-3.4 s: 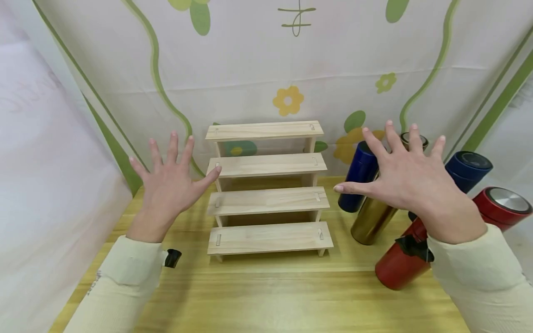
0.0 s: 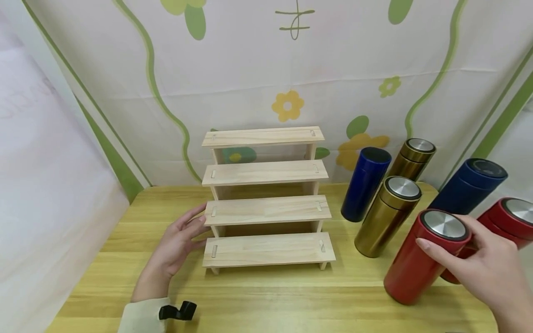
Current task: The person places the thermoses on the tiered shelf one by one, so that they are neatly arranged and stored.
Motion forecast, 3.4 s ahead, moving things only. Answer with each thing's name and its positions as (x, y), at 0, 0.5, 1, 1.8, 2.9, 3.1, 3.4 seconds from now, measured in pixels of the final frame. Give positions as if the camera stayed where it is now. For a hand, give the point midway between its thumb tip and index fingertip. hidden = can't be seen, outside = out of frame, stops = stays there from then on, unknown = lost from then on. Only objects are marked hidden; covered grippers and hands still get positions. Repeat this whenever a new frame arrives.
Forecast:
red thermos with steel cap: (425, 257) (421, 254) (407, 253) (382, 236) (288, 199) (280, 194) (262, 178)
right hand: (436, 232) (438, 231) (427, 229) (403, 204) (279, 159) (270, 154) (249, 139)

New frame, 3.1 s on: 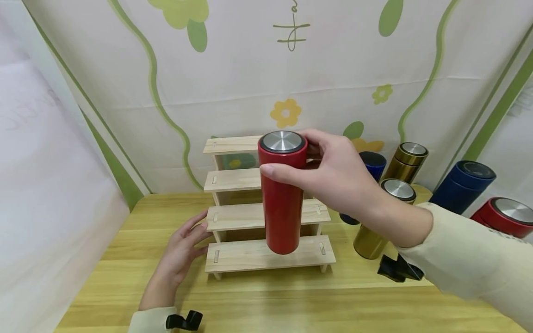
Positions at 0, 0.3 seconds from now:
red thermos with steel cap: (282, 194) (265, 180)
right hand: (271, 158) (251, 144)

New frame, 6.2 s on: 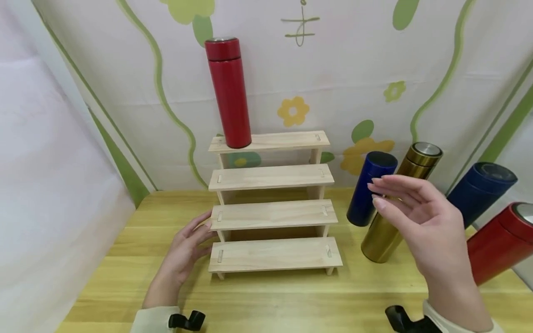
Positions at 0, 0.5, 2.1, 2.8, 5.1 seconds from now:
red thermos with steel cap: (495, 246) (495, 246) (487, 249) (482, 240) (472, 231)
right hand: (383, 191) (407, 192) (524, 192) (513, 196) (491, 188)

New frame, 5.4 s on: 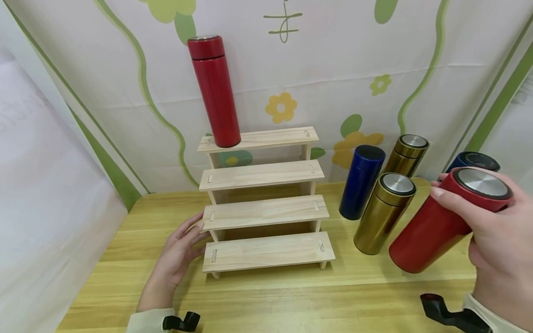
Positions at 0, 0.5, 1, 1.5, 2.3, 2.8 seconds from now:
red thermos with steel cap: (442, 222) (419, 225) (404, 227) (396, 216) (355, 158) hidden
right hand: (454, 180) (424, 187) (401, 194) (394, 182) (347, 108) unknown

